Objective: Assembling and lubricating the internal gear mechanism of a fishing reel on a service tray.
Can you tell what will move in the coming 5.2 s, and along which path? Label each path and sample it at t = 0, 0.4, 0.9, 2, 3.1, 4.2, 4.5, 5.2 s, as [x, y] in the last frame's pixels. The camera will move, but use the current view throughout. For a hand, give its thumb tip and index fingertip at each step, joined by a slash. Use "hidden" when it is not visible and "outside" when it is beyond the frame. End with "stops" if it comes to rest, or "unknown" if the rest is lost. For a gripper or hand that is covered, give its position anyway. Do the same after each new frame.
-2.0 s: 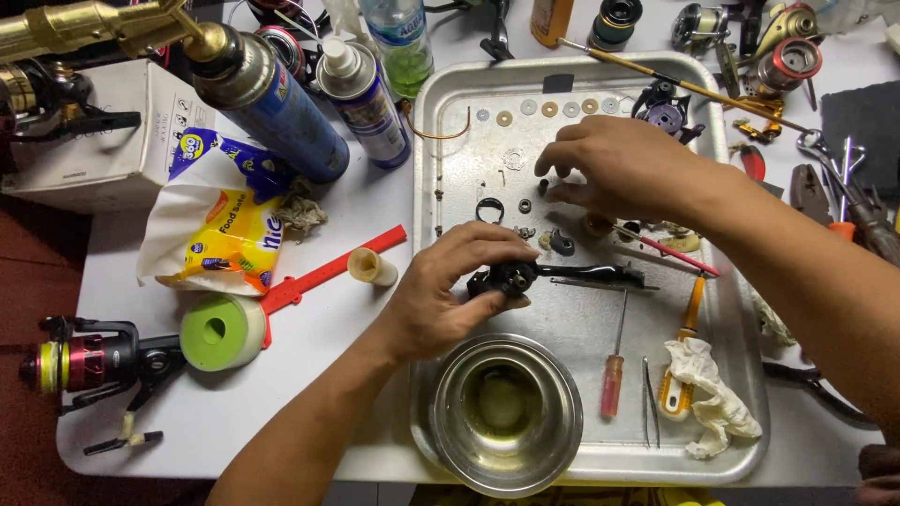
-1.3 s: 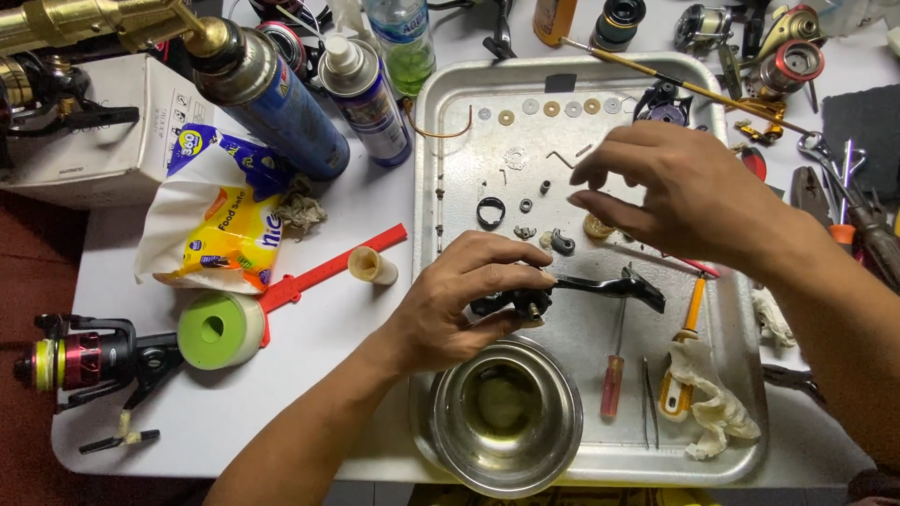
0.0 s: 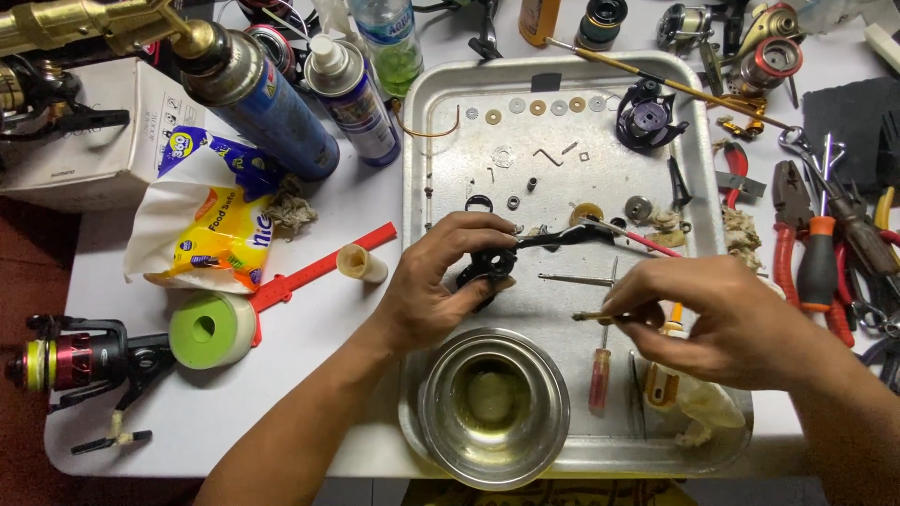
black fishing reel body: [501, 257] [500, 260] [505, 259] [499, 252] [495, 264] [484, 239] [490, 242] [500, 273]
pink-handled brush: [644, 242] [644, 242] [644, 242] [652, 239] [660, 203] [653, 229] [658, 227] [620, 269]
brass pinion gear: [596, 316] [559, 306] stops
left hand: [506, 281]/[512, 243] [508, 278]/[515, 238] [512, 279]/[517, 237] [505, 273]/[501, 231] [476, 268]/[497, 228] [480, 254]/[481, 212] [491, 271]/[486, 218] [521, 300]/[515, 251]
right hand: [618, 332]/[606, 320] [583, 317]/[579, 306] [576, 311]/[568, 301] [651, 250]/[668, 239] [675, 230]/[660, 218] [624, 239]/[616, 224] [631, 235]/[620, 219] [616, 286]/[615, 259]

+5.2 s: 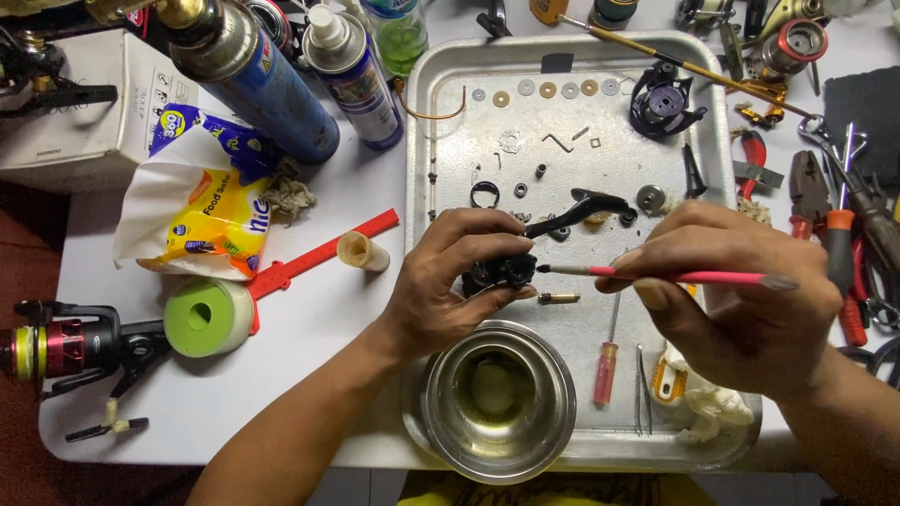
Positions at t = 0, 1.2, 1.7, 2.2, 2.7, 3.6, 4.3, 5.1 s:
pink-handled brush: [668, 275] [594, 326] [613, 314] [603, 333] [608, 315] [602, 329] [604, 327] [761, 223]
right hand: [636, 283]/[635, 256] [574, 328]/[561, 304] [591, 318]/[570, 291] [588, 338]/[568, 314] [590, 317]/[573, 291] [593, 332]/[567, 308] [596, 332]/[570, 308] [835, 247]/[778, 235]

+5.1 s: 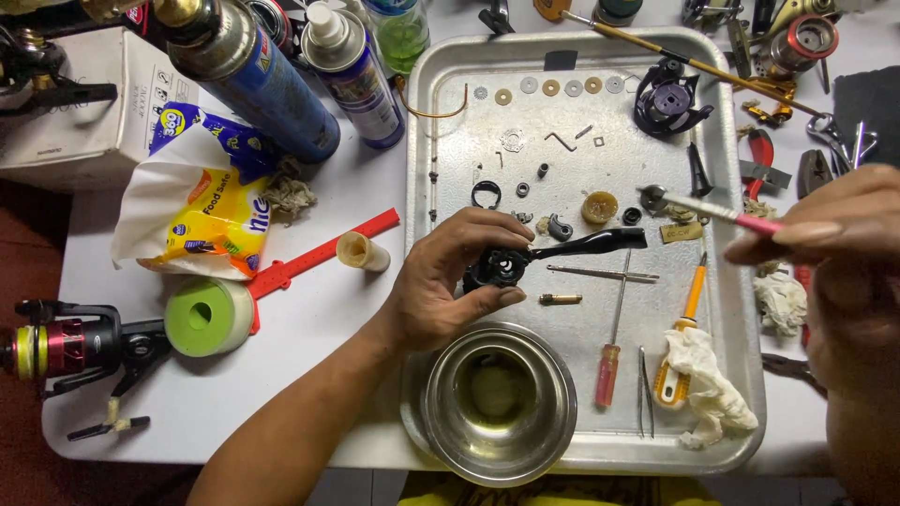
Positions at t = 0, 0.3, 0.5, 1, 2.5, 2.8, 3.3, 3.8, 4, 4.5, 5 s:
pink-handled brush: [766, 226] [790, 153] [733, 151] [684, 316] [596, 332] [596, 327] [596, 325] [589, 322] [583, 327] [576, 343] [608, 318]
left hand: [520, 293]/[520, 244] [516, 303]/[526, 255] [521, 314]/[530, 269] [526, 295]/[522, 246] [529, 297]/[536, 258] stops
right hand: [843, 251]/[784, 238] [874, 216]/[777, 171] [780, 190]/[725, 156] [641, 317]/[629, 297] [577, 338]/[566, 312] [580, 333]/[566, 310] [582, 327]/[563, 300] [573, 326]/[559, 300] [573, 338]/[553, 308] [574, 365]/[553, 321] [581, 325]/[569, 294]

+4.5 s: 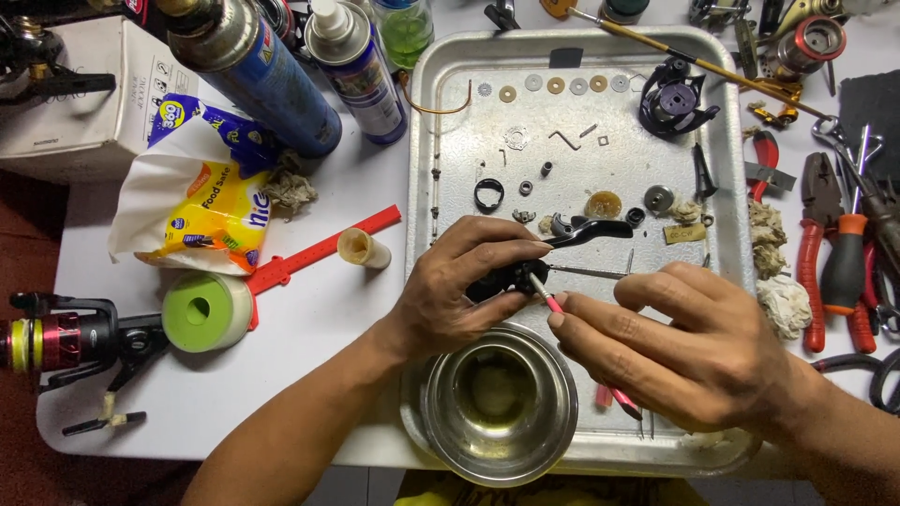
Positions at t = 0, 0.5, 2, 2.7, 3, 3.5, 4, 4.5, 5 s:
black fishing reel body: [515, 274] [514, 277] [445, 218] [470, 261] [471, 263] [485, 287] stops
pink-handled brush: [582, 344] [615, 320] [558, 121] [546, 203] [536, 244] [679, 304] [669, 302] [674, 304] [706, 276]
small metal bearing sleeve: [546, 169] [546, 169] [548, 166] [539, 207] [533, 231] [521, 285] stops
left hand: [531, 293]/[538, 246] [534, 297]/[539, 251] [438, 225]/[441, 183] [507, 250]/[516, 225] [511, 264]/[523, 246] [524, 298]/[528, 267] [521, 301]/[528, 270] stops
right hand: [580, 367]/[558, 322] [587, 326]/[575, 295] [558, 177]/[550, 152] [519, 251]/[515, 231] [519, 277]/[505, 257] [698, 323]/[619, 292] [680, 320]/[605, 295] [683, 322]/[610, 297] [718, 315]/[643, 276]

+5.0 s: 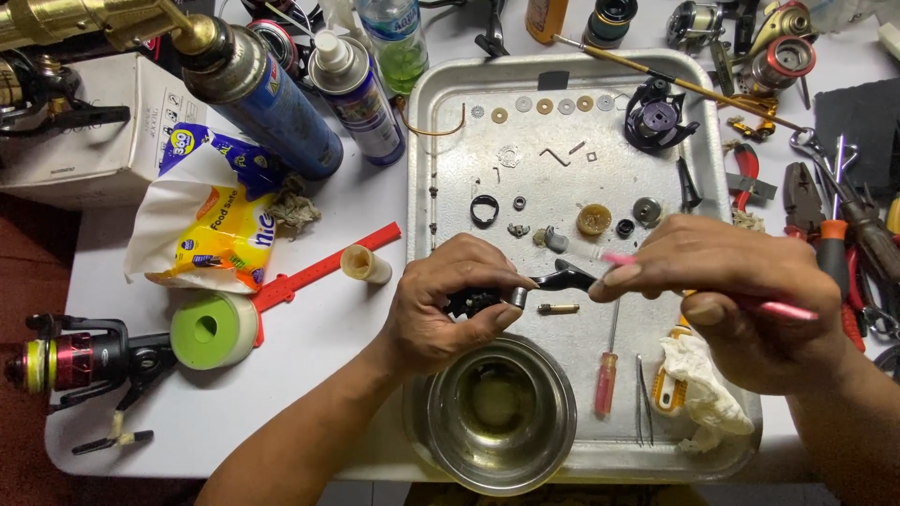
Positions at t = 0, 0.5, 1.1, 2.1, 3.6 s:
black fishing reel body: [481, 298] [492, 313] [491, 309] stops
pink-handled brush: [682, 280] [574, 267] [573, 276] [644, 316] [655, 305]
small metal bearing sleeve: [517, 297] [532, 317] [534, 318] [524, 295] [534, 294]
left hand: [518, 313]/[526, 284] [526, 331]/[539, 302] [529, 336]/[536, 307] [522, 303]/[516, 283] [531, 307]/[525, 283]
right hand: [694, 315]/[627, 283] [561, 319]/[545, 290] [551, 326]/[552, 302] [644, 331]/[588, 317] [645, 309]/[602, 311]

